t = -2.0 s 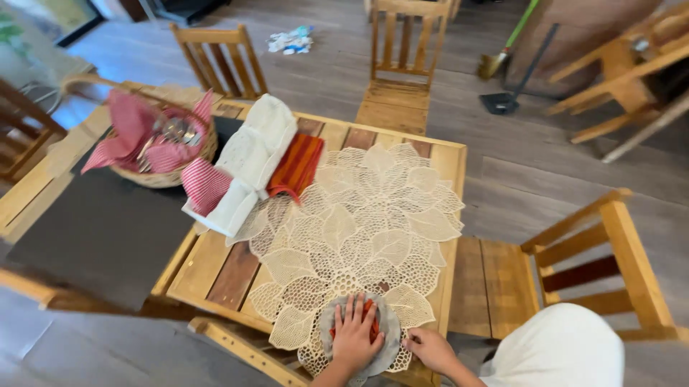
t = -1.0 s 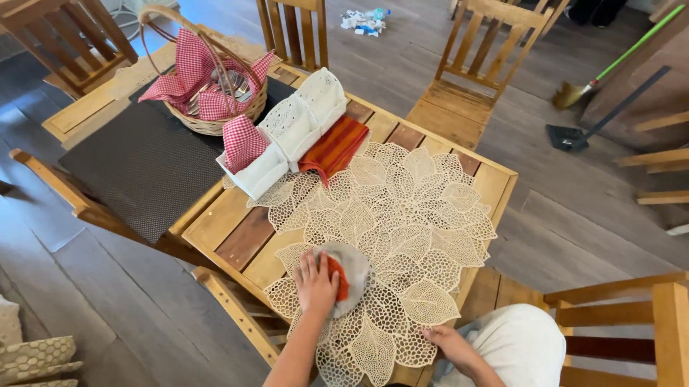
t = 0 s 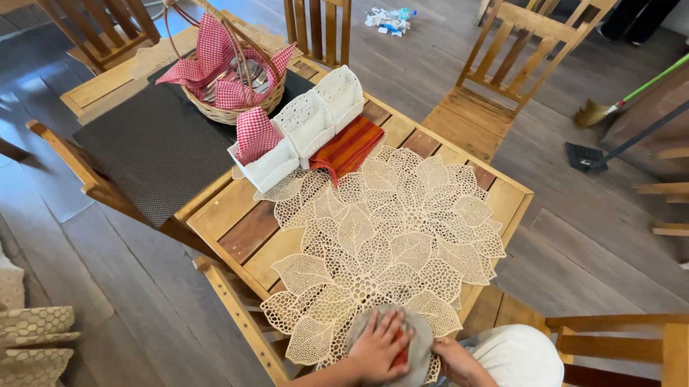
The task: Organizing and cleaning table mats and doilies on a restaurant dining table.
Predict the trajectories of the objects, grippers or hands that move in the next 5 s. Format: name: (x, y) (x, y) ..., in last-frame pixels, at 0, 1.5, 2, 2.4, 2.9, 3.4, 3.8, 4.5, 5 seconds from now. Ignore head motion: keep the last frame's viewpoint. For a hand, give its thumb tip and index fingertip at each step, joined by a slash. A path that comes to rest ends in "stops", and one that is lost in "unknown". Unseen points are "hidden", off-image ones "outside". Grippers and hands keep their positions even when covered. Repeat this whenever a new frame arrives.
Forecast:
round grey and orange cleaning cloth: (392, 344) (411, 296) (370, 222) (408, 318) (306, 279) (223, 266) (351, 286) (331, 288) (408, 321)
cream flower-shaped lace placemat: (364, 286) (364, 286) (364, 286) (366, 285) (405, 276) (383, 293) (386, 267) stops
left hand: (403, 361)/(405, 323) (423, 307)/(420, 278) (390, 224)/(373, 208) (420, 333)/(421, 299) (297, 273)/(301, 270) (260, 264)/(276, 257) (373, 293)/(355, 268) (349, 306)/(343, 275) (413, 348)/(422, 319)
right hand: (426, 343)/(416, 342) (428, 341)/(420, 341) (427, 345)/(417, 345) (429, 349)/(422, 345) (466, 292)/(461, 290) (397, 374)/(389, 354) (433, 329)/(448, 297) (432, 326)/(449, 295) (438, 327)/(448, 294)

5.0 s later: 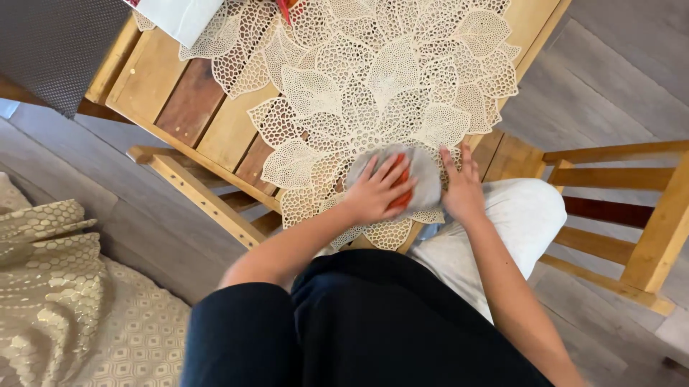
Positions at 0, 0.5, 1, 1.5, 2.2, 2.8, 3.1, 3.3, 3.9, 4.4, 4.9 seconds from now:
round grey and orange cleaning cloth: (396, 181) (332, 152) (377, 157) (368, 171) (346, 139) (331, 78) (343, 187) (411, 106) (355, 192) (337, 117) (387, 43)
left hand: (401, 207)/(412, 177) (326, 179)/(346, 158) (367, 163)/(360, 135) (317, 149)/(301, 122) (321, 155)/(298, 126) (319, 157)/(292, 127) (315, 157)/(286, 127) (317, 158)/(289, 128) (312, 156)/(285, 128) (314, 155)/(287, 127) (310, 153)/(294, 128)
right hand: (430, 183)/(444, 148) (419, 181)/(445, 146) (415, 176)/(438, 142) (352, 198)/(353, 165) (321, 161)/(324, 123) (310, 104)/(318, 62) (331, 205)/(326, 170) (379, 127)/(400, 85) (339, 210)/(334, 170) (320, 137)/(316, 99) (355, 57)/(371, 25)

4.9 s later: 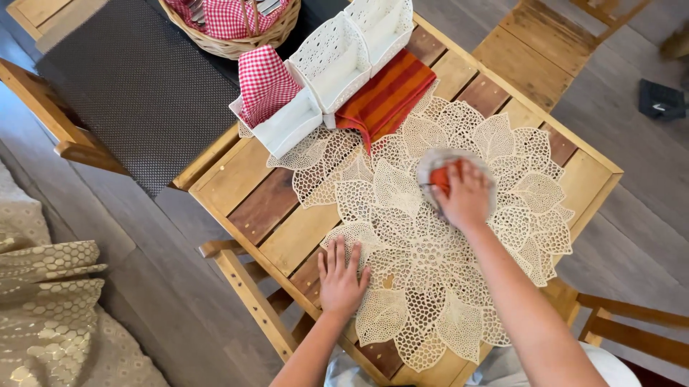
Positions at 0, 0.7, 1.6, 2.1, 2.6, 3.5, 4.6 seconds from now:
round grey and orange cleaning cloth: (454, 183) (493, 290) (500, 304) (500, 326) (484, 368) outside outside
cream flower-shaped lace placemat: (425, 253) (425, 253) (425, 253) (425, 253) (437, 271) outside (564, 358)
left hand: (368, 267)/(357, 241) (362, 264)/(358, 240) (357, 263)/(354, 240) (358, 264)/(355, 241) (372, 267)/(368, 242) outside (581, 374)/outside
right hand: (424, 190)/(440, 165) (466, 299)/(482, 271) (471, 313)/(505, 294) (495, 319)/(506, 314) (479, 359)/(482, 350) outside outside

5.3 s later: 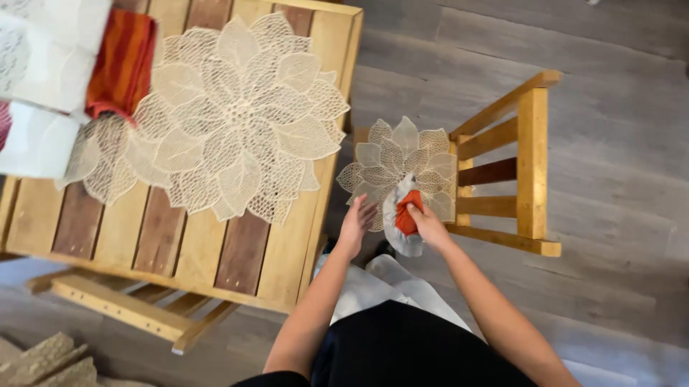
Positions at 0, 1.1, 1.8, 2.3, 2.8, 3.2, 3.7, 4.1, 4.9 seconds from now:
round grey and orange cleaning cloth: (406, 215) (371, 232) (280, 223) (296, 227) (213, 209) (257, 242) (283, 196) (286, 221) (263, 216)
cream flower-shaped lace placemat: (239, 114) (263, 109) (274, 177) stops
left hand: (354, 199)/(363, 196) (263, 191)/(235, 177) (254, 231)/(248, 228) (316, 246)/(316, 214) (241, 207)/(225, 185) (268, 261)/(277, 231) (301, 203)/(293, 177) (221, 203)/(202, 187) (216, 205)/(193, 187)
right hand: (407, 204)/(399, 207) (374, 223)/(370, 219) (328, 189)/(343, 169) (350, 206)/(355, 201) (338, 191)/(345, 182) (328, 186)/(352, 162) (325, 185)/(341, 164) (292, 206)/(304, 176) (245, 229)/(233, 204)

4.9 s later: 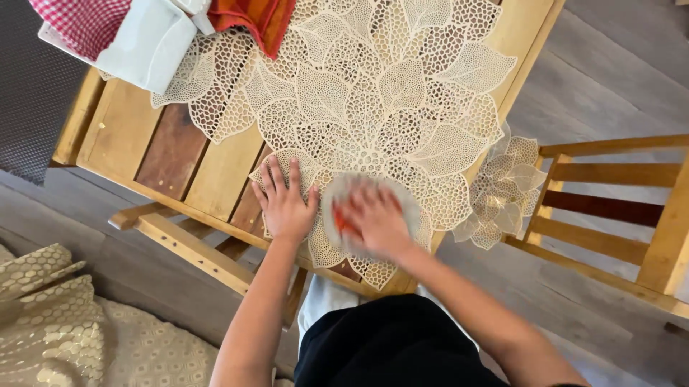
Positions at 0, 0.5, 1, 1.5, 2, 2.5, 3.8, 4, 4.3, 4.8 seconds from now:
round grey and orange cleaning cloth: (369, 215) (392, 127) (444, 129) (379, 246) (352, 148) (344, 176) (292, 166) (335, 81) (372, 148) (366, 81)
left hand: (316, 186)/(292, 157) (317, 186)/(294, 158) (315, 188)/(292, 161) (303, 187)/(292, 161) (301, 187)/(291, 160) (296, 174)/(282, 156) (319, 184)/(319, 145) (366, 93)/(349, 54) (395, 165)/(396, 131) (394, 97)/(380, 60)
right hand: (348, 225)/(341, 194) (363, 138)/(368, 108) (411, 142)/(418, 109) (358, 258)/(341, 236) (321, 162)/(322, 126) (406, 146)/(426, 114) stops

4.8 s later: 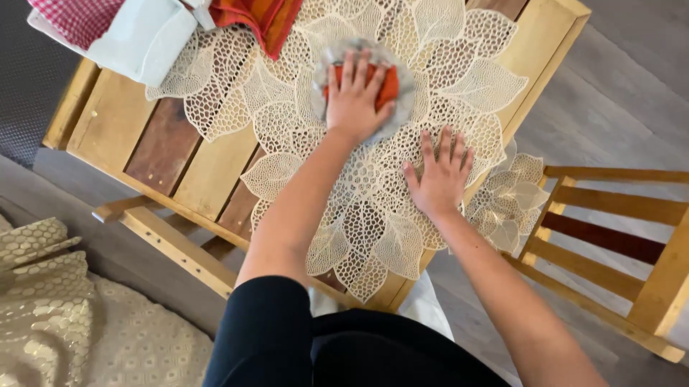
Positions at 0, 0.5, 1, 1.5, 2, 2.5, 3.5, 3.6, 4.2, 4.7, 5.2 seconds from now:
round grey and orange cleaning cloth: (364, 90) (285, 159) (382, 229) (381, 241) (340, 220) (440, 239) (311, 288) (321, 287) (360, 228) (400, 232) (340, 236)
cream flower-shaped lace placemat: (368, 175) (368, 175) (368, 175) (368, 175) (368, 175) (368, 175) (349, 178) (349, 172) stops
left hand: (391, 110)/(380, 70) (319, 174)/(304, 136) (359, 214)/(352, 181) (298, 189)/(284, 156) (297, 188)/(284, 156) (298, 189)/(283, 156) (248, 227)/(245, 211) (260, 215)/(250, 194) (276, 194)/(255, 164) stops
right hand: (403, 160)/(426, 130) (406, 158)/(425, 127) (409, 162)/(427, 133) (361, 249)/(352, 227) (315, 228)/(309, 193) (433, 219)/(464, 204) (321, 297)/(313, 276) (326, 296)/(319, 272) (341, 212)/(359, 169) (379, 242)/(388, 205) (320, 248)/(327, 212)

